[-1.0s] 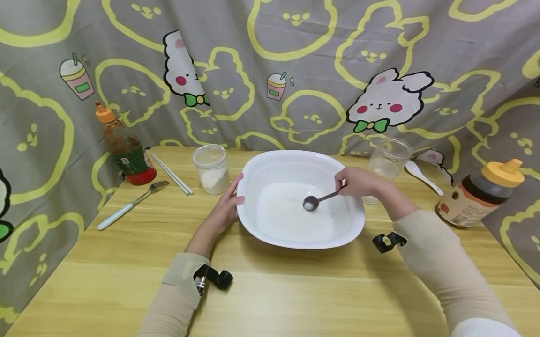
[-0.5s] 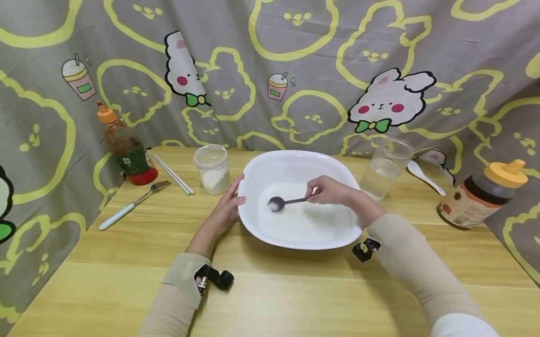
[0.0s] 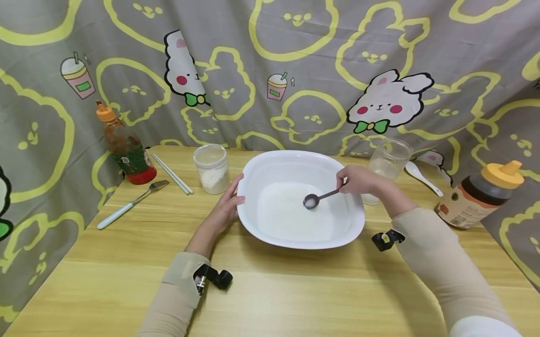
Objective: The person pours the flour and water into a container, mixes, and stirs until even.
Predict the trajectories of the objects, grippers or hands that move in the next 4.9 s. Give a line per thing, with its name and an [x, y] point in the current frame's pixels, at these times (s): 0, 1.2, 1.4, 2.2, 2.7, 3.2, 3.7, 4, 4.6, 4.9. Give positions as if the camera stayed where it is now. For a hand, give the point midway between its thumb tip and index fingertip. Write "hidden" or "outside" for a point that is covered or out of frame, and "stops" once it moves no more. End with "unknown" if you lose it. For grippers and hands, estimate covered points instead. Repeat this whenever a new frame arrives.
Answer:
dark brown long-handled spoon: [328, 194] [310, 186] [296, 196] [308, 187] [310, 217] [330, 186] [292, 206] [320, 208] [346, 179] [364, 170]
right hand: [341, 192] [323, 189] [312, 196] [321, 189] [325, 212] [341, 186] [306, 205] [331, 208] [359, 187] [386, 183]

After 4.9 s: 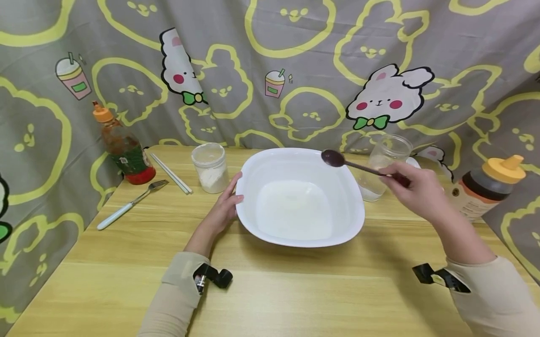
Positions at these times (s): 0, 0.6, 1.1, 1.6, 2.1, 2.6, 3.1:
dark brown long-handled spoon: [363, 168] [408, 196] [398, 217] [393, 219] stops
right hand: [385, 180] [430, 212] [421, 230] [411, 232] stops

